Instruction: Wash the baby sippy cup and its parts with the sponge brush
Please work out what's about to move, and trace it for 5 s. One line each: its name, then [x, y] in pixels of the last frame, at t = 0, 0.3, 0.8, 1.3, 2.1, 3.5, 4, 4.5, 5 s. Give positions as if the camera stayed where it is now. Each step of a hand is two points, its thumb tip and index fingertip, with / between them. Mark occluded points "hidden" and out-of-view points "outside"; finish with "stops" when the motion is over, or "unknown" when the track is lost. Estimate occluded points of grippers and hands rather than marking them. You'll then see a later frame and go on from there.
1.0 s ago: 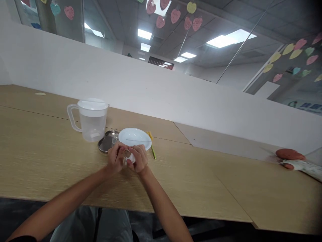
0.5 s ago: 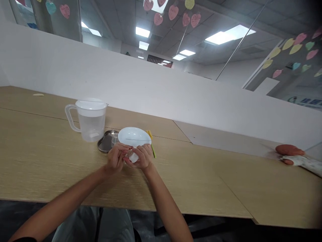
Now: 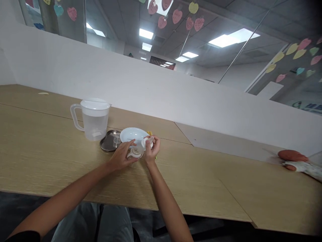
white screw lid with spout: [147, 143] [141, 147] [137, 147] stops
left hand: [137, 158]/[135, 139] [136, 157]/[136, 141] [135, 157]/[135, 140] [134, 156]/[132, 145] [134, 158]/[136, 142] [132, 159]/[134, 143] [132, 157]/[134, 141] [131, 157]/[133, 139] [123, 142]/[125, 134]
right hand: [147, 140]/[150, 138] [143, 144]/[141, 142] [137, 147]/[135, 141] [135, 152]/[135, 148] [142, 146]/[142, 139] [132, 147]/[133, 137] [129, 143]/[135, 133] [131, 147]/[133, 137] [129, 146]/[134, 137]

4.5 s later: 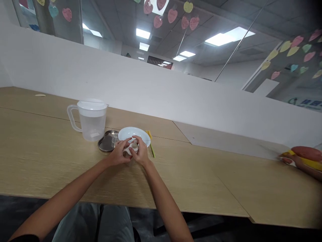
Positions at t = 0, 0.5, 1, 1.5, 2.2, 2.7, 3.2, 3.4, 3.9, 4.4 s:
clear plastic dome cap: [115, 140] [115, 140] [115, 141] [135, 140] [136, 147] [136, 148] [136, 147] [136, 147] [136, 147] [132, 150]
left hand: [129, 157]/[132, 139] [121, 142]/[124, 134] [116, 141]/[116, 137] [132, 145]/[135, 138] outside outside outside outside outside [95, 216]/[95, 217]
right hand: [130, 147]/[131, 137] [127, 147]/[132, 137] [130, 148]/[132, 138] [133, 147]/[139, 133] [132, 151]/[134, 140] [133, 152]/[137, 141] stops

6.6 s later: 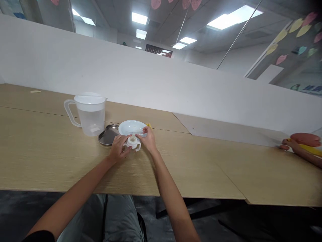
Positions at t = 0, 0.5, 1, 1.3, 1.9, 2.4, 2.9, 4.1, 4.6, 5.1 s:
white screw lid with spout: [132, 140] [132, 140] [133, 140] [132, 140] [133, 143] [149, 129] [146, 128] [136, 132] stops
right hand: [136, 134]/[141, 129] [139, 133]/[138, 135] [126, 145]/[130, 139] [140, 136]/[140, 125] [133, 149]/[129, 139] [151, 131]/[145, 124] [145, 127]/[146, 126] [136, 132]/[135, 128] [142, 130]/[139, 129] [144, 132]/[140, 133]

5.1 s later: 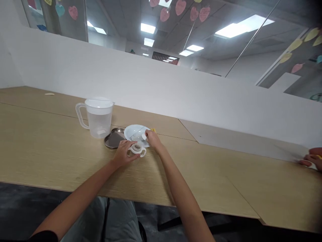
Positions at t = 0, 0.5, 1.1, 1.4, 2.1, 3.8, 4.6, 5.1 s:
translucent lidded pitcher: [99, 118] [99, 118] [99, 118] [99, 118] [99, 118] [99, 113] [123, 119] [109, 118]
yellow sponge brush with green handle: [154, 132] [154, 132] [154, 132] [154, 132] [154, 132] [159, 140] stops
left hand: [140, 154]/[138, 144] [140, 155]/[138, 145] [140, 155]/[138, 145] [140, 155]/[139, 145] [140, 154]/[138, 145] [83, 100]/[83, 105] [127, 103]/[123, 104] [117, 102]/[112, 102]
right hand: [149, 137]/[145, 137] [148, 139]/[144, 136] [145, 137]/[143, 138] [141, 135]/[141, 136] [142, 142]/[141, 138] [160, 145]/[159, 144] [155, 145]/[157, 145] [155, 146]/[157, 145]

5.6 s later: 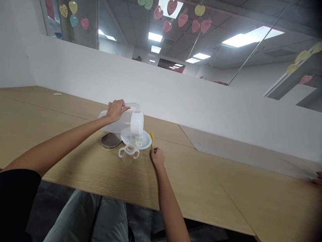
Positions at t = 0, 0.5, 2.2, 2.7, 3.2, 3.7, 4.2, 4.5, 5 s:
translucent lidded pitcher: [123, 122] [108, 118] hidden [98, 118] stops
yellow sponge brush with green handle: [152, 143] [152, 143] [155, 142] [156, 139] [156, 136] [154, 133] [151, 131] [150, 130] [147, 132]
thin clear straw with white tip: [134, 134] [134, 134] [134, 134] [134, 134] [133, 135] [133, 136] [130, 125] [128, 125] [126, 125]
left hand: [129, 107]/[124, 107] [112, 103]/[107, 104] unknown

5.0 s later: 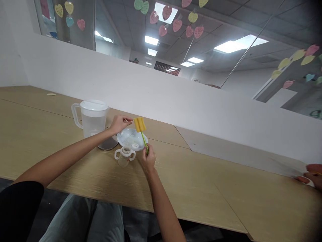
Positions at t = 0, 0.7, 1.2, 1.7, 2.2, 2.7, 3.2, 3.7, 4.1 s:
clear plastic dome cap: [129, 142] [129, 142] [129, 142] [129, 142] [128, 141] [128, 138] [129, 138] [129, 133] [130, 122]
thin clear straw with white tip: [122, 126] [109, 135] [110, 137] hidden hidden hidden hidden hidden hidden
left hand: [132, 122]/[132, 121] [111, 135]/[112, 135] [112, 137]/[113, 136] [123, 132]/[123, 132] [129, 143]/[127, 140] [128, 140]/[129, 132] [128, 141]/[129, 134] [131, 138]/[131, 129] [134, 121]/[132, 120]

